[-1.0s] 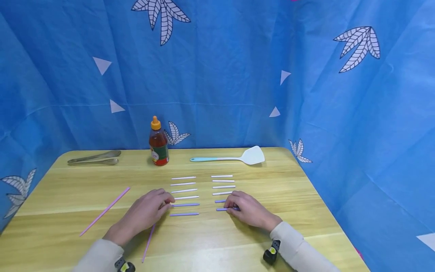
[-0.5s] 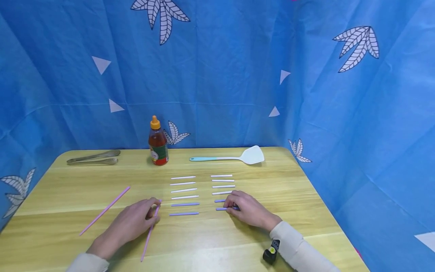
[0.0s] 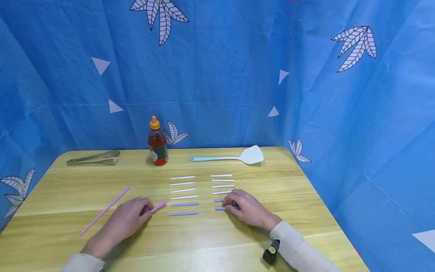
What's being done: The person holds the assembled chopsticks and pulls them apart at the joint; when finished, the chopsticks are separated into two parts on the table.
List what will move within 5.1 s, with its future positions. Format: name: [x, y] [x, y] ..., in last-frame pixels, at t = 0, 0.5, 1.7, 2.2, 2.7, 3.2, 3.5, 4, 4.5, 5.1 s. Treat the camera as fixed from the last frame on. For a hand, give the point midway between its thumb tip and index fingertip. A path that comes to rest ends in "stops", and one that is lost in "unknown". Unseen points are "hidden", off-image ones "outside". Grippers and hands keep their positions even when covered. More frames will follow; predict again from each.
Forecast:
pink chopstick tip half: hidden hidden [194, 216] [171, 214] [182, 221] [188, 222] [188, 223] [185, 227] stops
pink chopstick handle half: [158, 208] [190, 217] [209, 214] [234, 204] [227, 218] stops
pink chopstick tip half: [92, 223] [92, 223] [92, 223] [92, 223] [92, 223] [92, 223] [92, 223] [96, 217] [99, 211] [151, 212]
pink chopstick handle half: [119, 197] [119, 197] [119, 197] [119, 197] [119, 197] [119, 197] [119, 197] [119, 197] [117, 197] [167, 205]
left hand: [157, 212] [185, 218] [194, 216] [174, 213] [181, 221] [188, 223] [189, 222] [141, 204] [104, 208] [152, 214]
right hand: [226, 205] [211, 207] [214, 213] [236, 206] [230, 218] [229, 219] [229, 219] [230, 219] [229, 219] [224, 207]

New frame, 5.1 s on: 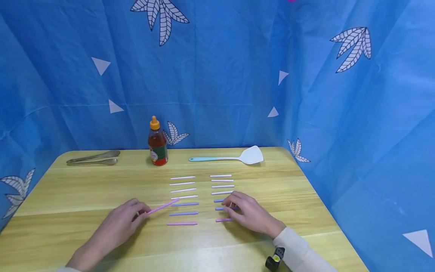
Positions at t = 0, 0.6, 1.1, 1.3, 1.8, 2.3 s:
pink chopstick tip half: [151, 212] [195, 222] [198, 219] [198, 219] [173, 216] [172, 231]
pink chopstick handle half: [167, 204] [209, 221] [208, 218] [208, 218] [237, 206] [235, 222]
left hand: [152, 213] [194, 222] [199, 219] [198, 219] [177, 217] [175, 229]
right hand: [224, 207] [210, 212] [211, 217] [212, 217] [237, 208] [237, 222]

